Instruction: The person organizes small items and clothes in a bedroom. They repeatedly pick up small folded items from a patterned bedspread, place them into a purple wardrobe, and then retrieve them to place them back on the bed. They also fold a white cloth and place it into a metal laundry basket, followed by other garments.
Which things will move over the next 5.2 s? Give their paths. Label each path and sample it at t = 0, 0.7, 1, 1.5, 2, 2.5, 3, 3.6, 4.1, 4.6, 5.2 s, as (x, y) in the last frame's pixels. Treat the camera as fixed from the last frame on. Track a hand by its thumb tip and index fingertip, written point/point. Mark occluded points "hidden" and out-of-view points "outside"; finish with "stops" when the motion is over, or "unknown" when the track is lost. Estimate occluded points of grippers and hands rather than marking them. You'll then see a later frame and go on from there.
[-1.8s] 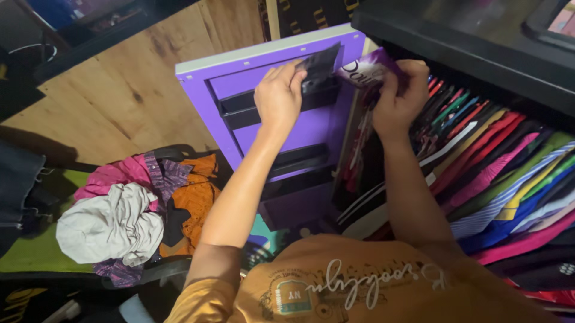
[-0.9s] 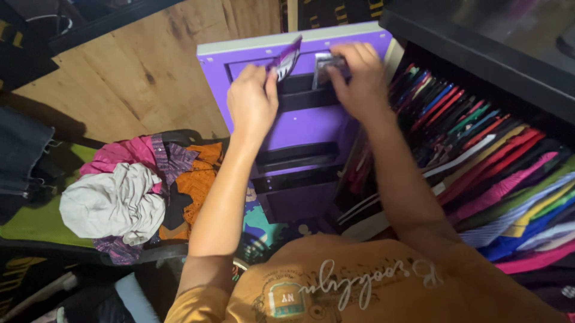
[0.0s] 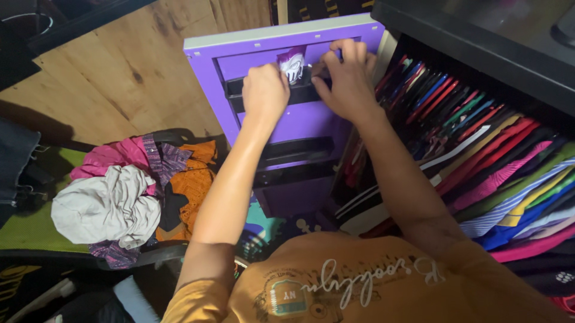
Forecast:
purple and white Downy sachet: (291, 66) (316, 57) (318, 53) (318, 53) hidden hidden hidden hidden hidden hidden hidden
left hand: (283, 71)/(277, 75) (305, 66)/(304, 58) (315, 93)/(299, 77) (318, 104)/(297, 69) (300, 90)/(285, 63) (221, 314)/(175, 314) outside outside outside outside outside
right hand: (315, 81)/(321, 66) (334, 70)/(334, 44) (330, 89)/(345, 51) (330, 93)/(343, 50) (305, 108)/(315, 74) outside/(184, 311) outside outside outside outside outside

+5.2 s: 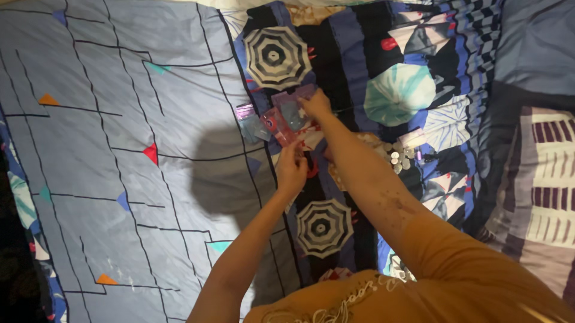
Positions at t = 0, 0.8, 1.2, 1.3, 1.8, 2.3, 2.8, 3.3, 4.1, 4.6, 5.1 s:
stack of purple and white packets: (305, 93) (394, 290) outside outside outside outside outside outside outside outside outside
left hand: (301, 159)/(299, 142) (393, 276)/(386, 245) outside outside outside outside outside outside outside outside outside
right hand: (296, 98)/(315, 92) (377, 288)/(412, 251) outside outside outside outside outside outside outside outside outside

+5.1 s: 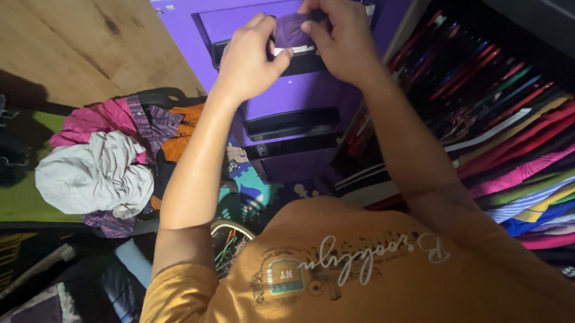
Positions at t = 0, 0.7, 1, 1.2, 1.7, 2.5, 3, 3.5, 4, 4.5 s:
stack of purple and white packets: (293, 33) (290, 41) (295, 49) (300, 46) (297, 40) (297, 40) (297, 40) (297, 40) hidden hidden
left hand: (290, 54)/(277, 36) (303, 63)/(274, 44) (305, 78)/(272, 35) (304, 85)/(271, 39) (301, 87)/(282, 72) (296, 91)/(278, 71) (297, 120)/(283, 91) (281, 244)/(272, 241) outside outside
right hand: (305, 25)/(305, 12) (302, 35)/(295, 23) (310, 58)/(302, 25) (314, 79)/(313, 22) (309, 82)/(307, 22) (321, 87)/(328, 39) (319, 136)/(314, 121) (257, 260)/(249, 260) outside outside

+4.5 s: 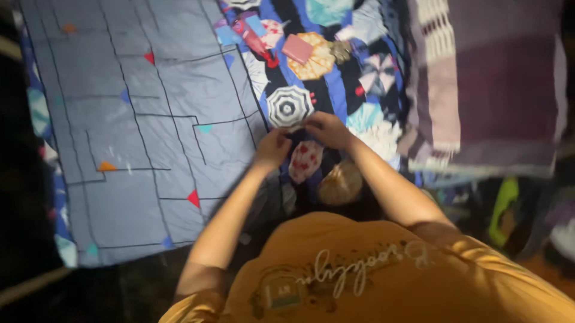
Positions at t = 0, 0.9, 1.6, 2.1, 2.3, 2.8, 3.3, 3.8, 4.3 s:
stack of blue and purple packets: (254, 25) (254, 20) (255, 19) outside outside (382, 136) outside outside outside
left hand: (288, 141)/(286, 132) (266, 51)/(267, 42) (258, 69)/(251, 48) (278, 13)/(262, 2) (301, 34)/(283, 18) (374, 148)/(378, 124) outside outside outside
right hand: (308, 129)/(305, 124) (265, 28)/(269, 22) (251, 27)/(258, 21) (282, 20)/(290, 0) (306, 22)/outside (353, 164)/(412, 129) outside outside outside

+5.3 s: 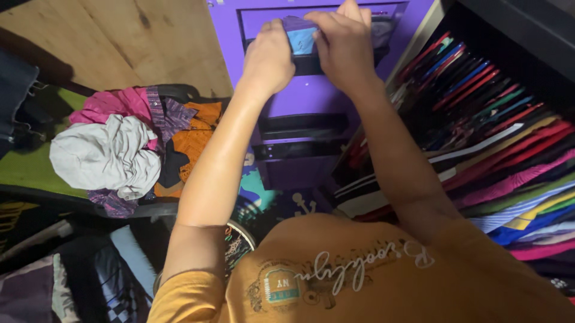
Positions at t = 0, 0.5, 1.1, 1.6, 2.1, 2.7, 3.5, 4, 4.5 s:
left hand: (282, 62)/(276, 30) (292, 72)/(271, 30) (300, 83)/(275, 32) (298, 134)/(267, 100) (266, 214)/(234, 199) outside outside outside outside
right hand: (317, 35)/(307, 18) (306, 45)/(309, 9) (319, 70)/(328, 20) (328, 144)/(347, 108) (265, 215)/(249, 193) outside outside outside outside

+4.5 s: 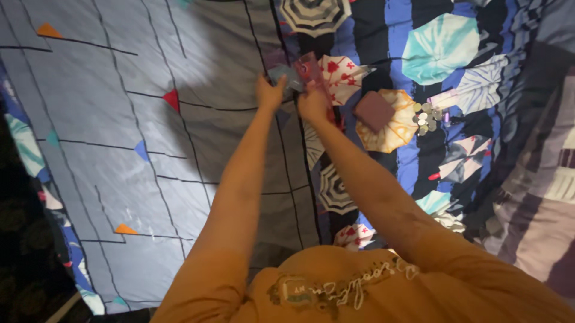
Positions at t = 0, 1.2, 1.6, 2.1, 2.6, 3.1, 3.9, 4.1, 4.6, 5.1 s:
stack of blue and purple packets: (282, 74) (283, 68) (286, 69) (282, 68) (286, 73) (290, 88) (321, 139) (355, 165) outside outside
long red plastic package: (314, 79) (317, 85) (321, 83) (330, 73) (326, 78) stops
left hand: (285, 76)/(266, 71) (287, 75)/(268, 62) (283, 73)/(265, 54) (288, 86)/(264, 73) (284, 87)/(274, 68) (286, 98)/(282, 76) (312, 156)/(309, 125) (342, 178)/(338, 150) outside/(420, 305) outside
right hand: (297, 89)/(306, 79) (292, 90)/(297, 90) (294, 87)/(299, 85) (289, 75)/(297, 56) (279, 90)/(297, 62) (291, 103)/(295, 72) (323, 156)/(331, 125) (354, 185)/(372, 144) outside outside

